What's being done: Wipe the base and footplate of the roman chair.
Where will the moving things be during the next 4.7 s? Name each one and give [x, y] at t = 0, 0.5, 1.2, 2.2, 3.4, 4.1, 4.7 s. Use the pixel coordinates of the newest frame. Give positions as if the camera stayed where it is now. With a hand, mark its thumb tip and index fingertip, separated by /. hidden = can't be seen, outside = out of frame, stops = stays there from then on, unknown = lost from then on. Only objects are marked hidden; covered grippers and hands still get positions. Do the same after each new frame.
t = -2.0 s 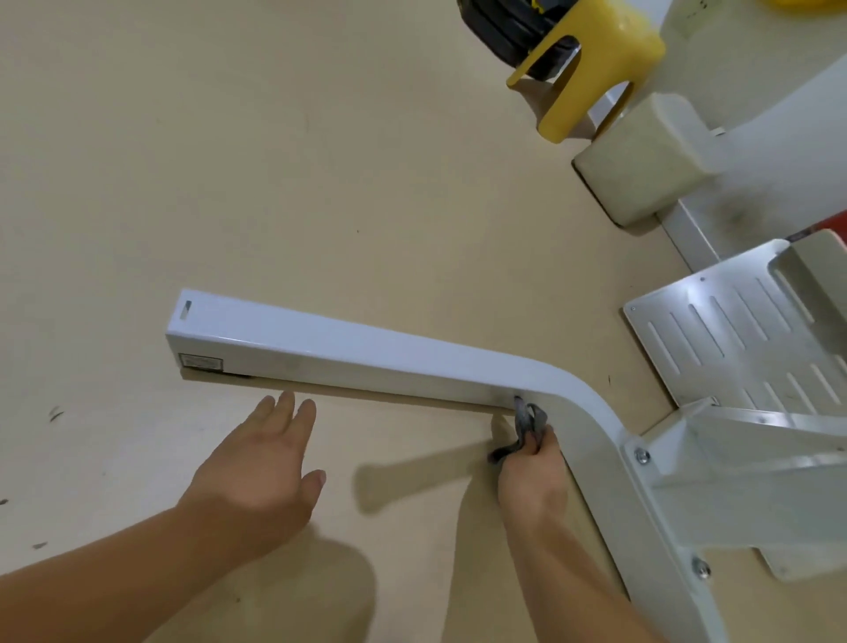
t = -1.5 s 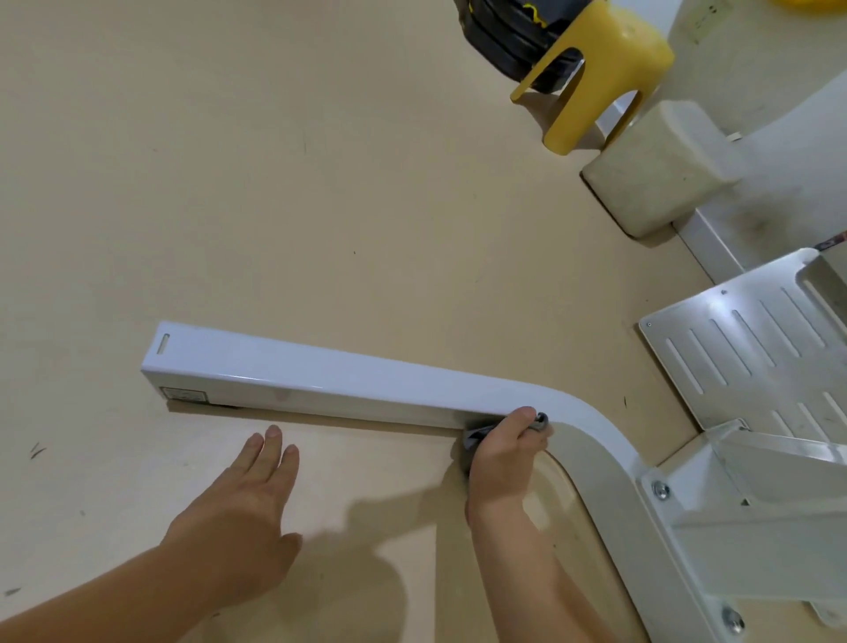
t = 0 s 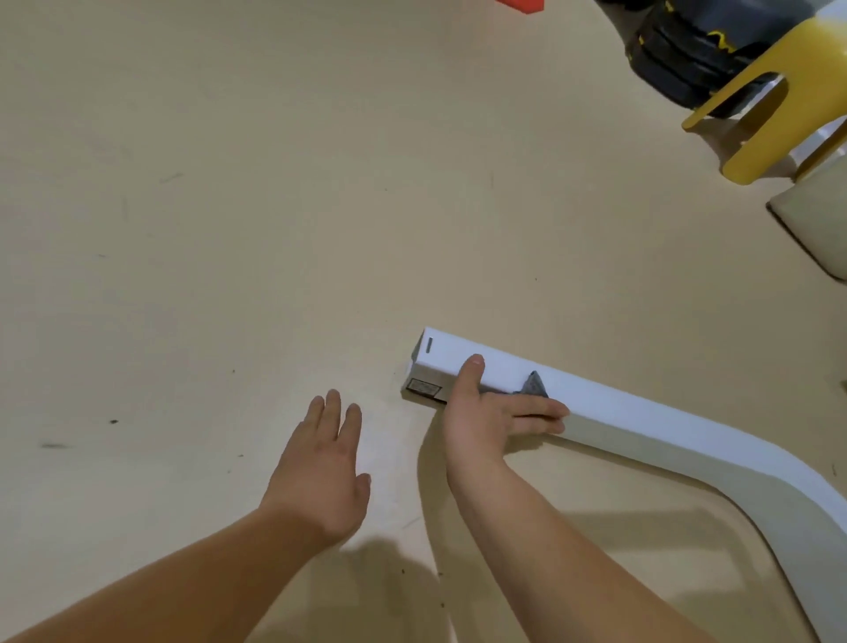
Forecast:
grey cleaning cloth: [532, 387] [449, 361] [393, 414] outside outside outside outside
left hand: [365, 459]/[348, 395] [336, 433]/[327, 369] [391, 409]/[410, 397] [642, 566]/[636, 503] outside/[650, 547] outside/[642, 562] [662, 622]/[649, 548]
right hand: [477, 351]/[561, 410] [414, 363]/[476, 379] [396, 436]/[388, 407] outside outside outside outside

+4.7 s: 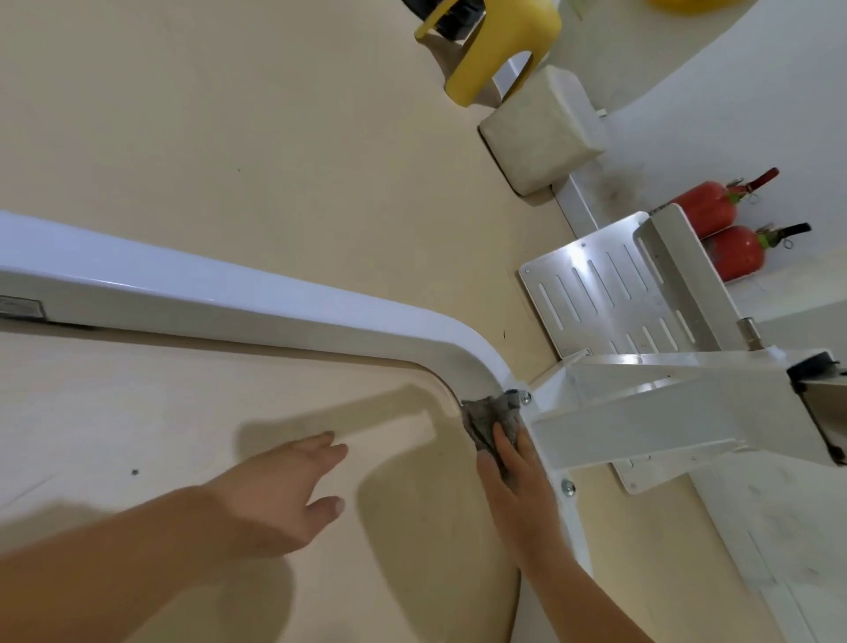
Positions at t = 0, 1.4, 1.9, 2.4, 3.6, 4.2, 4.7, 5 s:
grey cleaning cloth: [490, 418] hidden hidden hidden [618, 102] [494, 314] [503, 350] [482, 340]

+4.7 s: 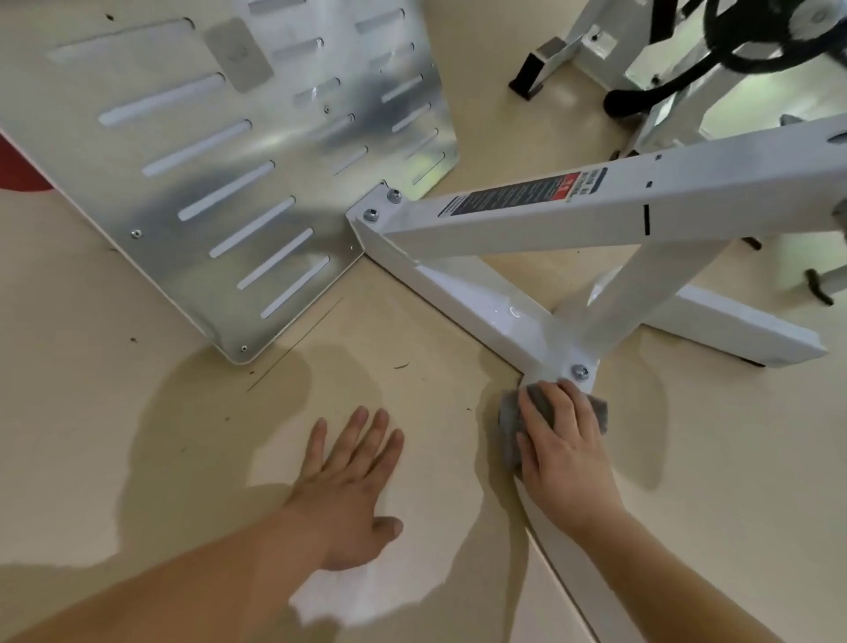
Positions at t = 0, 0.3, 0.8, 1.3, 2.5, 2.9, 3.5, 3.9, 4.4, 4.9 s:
grey cleaning cloth: [529, 408] [504, 431] [512, 437] [565, 476] outside outside outside outside outside outside
left hand: [400, 515]/[398, 430] [399, 514]/[395, 431] [397, 517]/[393, 432] [399, 516]/[393, 432] outside/[552, 618] outside outside outside outside outside
right hand: [528, 434]/[526, 398] [499, 433]/[509, 434] [488, 461]/[519, 461] [525, 584]/[541, 530] outside outside outside outside outside outside

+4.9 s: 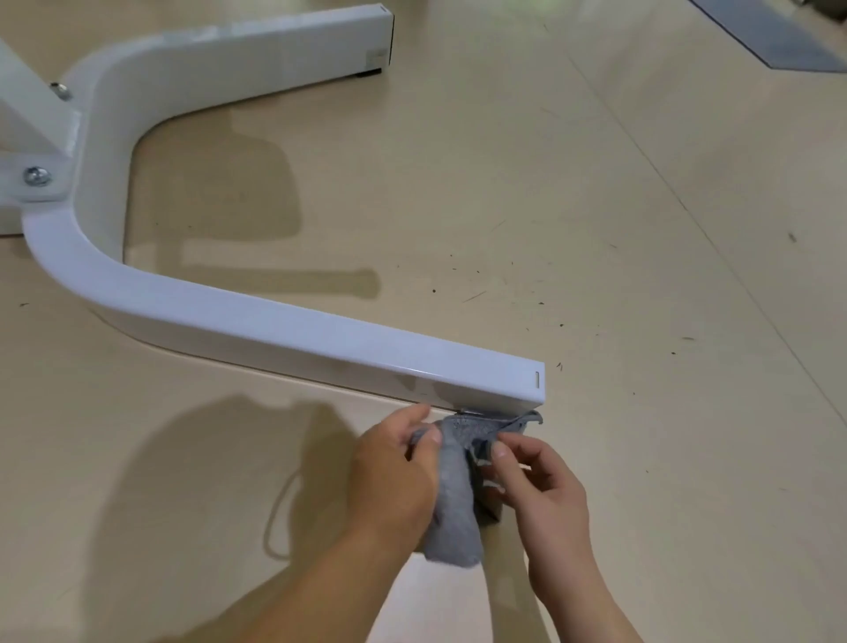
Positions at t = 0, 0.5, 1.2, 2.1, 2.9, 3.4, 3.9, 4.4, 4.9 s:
grey cleaning cloth: [461, 477] [467, 464] [472, 426] [481, 409] [284, 361] [106, 316] [60, 321] [77, 332] outside
left hand: [437, 426]/[432, 399] [447, 471]/[450, 433] [422, 392]/[426, 390] [449, 388]/[435, 369] [270, 357]/[258, 332] [109, 310]/[47, 286] [26, 303]/[22, 273] [48, 309]/[69, 278] outside
right hand: [497, 452]/[495, 445] [535, 459]/[529, 447] [521, 439]/[532, 420] [508, 451]/[543, 416] [392, 347]/[393, 307] [99, 267]/[85, 241] [45, 310]/[55, 267] [73, 301]/[61, 270] outside

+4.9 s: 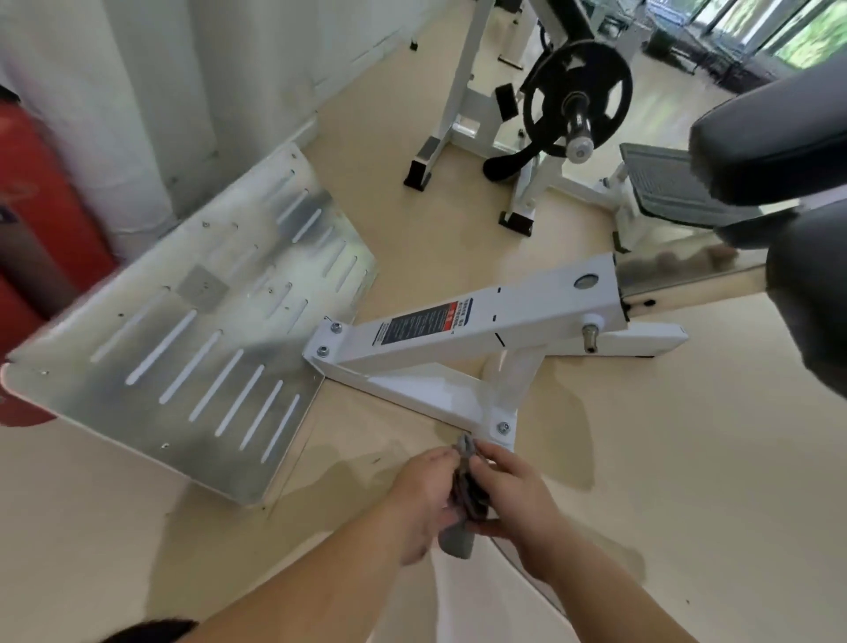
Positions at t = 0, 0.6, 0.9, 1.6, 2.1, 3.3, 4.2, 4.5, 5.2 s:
grey cleaning cloth: [466, 493] [397, 419] [319, 381] [336, 372] [382, 381] [357, 391] [420, 401] [451, 402] [373, 349]
left hand: [460, 458]/[481, 458] [377, 394]/[391, 396] [323, 382]/[334, 384] [352, 358]/[328, 357] [407, 365]/[404, 353] [382, 378]/[353, 374] [435, 395]/[407, 402] [451, 414]/[452, 417] [373, 343]/[373, 344]
right hand: [468, 458]/[454, 450] [406, 361]/[400, 348] [376, 328]/[380, 322] [369, 332]/[365, 321] [367, 328]/[363, 323] [372, 330]/[369, 325] [416, 327]/[408, 311] [415, 327]/[409, 312] [466, 298]/[458, 286]

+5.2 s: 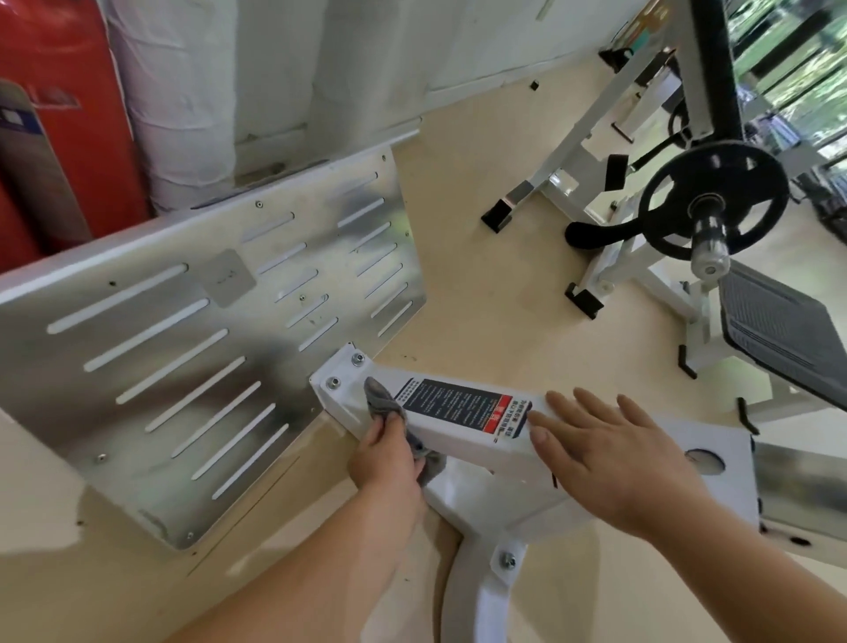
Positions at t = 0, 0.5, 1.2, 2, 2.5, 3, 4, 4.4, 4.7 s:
grey cleaning cloth: [394, 418] [425, 420] [366, 428] [470, 466] [468, 444] [663, 491] [610, 429] [559, 424] [511, 416]
left hand: [397, 412]/[396, 411] [430, 415]/[408, 421] [419, 405]/[371, 396] [532, 446]/[477, 430] [504, 424]/[453, 415] [717, 526]/[630, 453] [658, 501]/[629, 430] [597, 464]/[577, 415] [531, 464]/[524, 412]
right hand: [539, 430]/[527, 398] [537, 432]/[530, 399] [537, 434]/[531, 400] [671, 478]/[648, 460] [673, 472]/[662, 443] [818, 637]/[801, 594] [832, 611]/[805, 606] [760, 529]/[743, 477] [668, 466]/[658, 413]

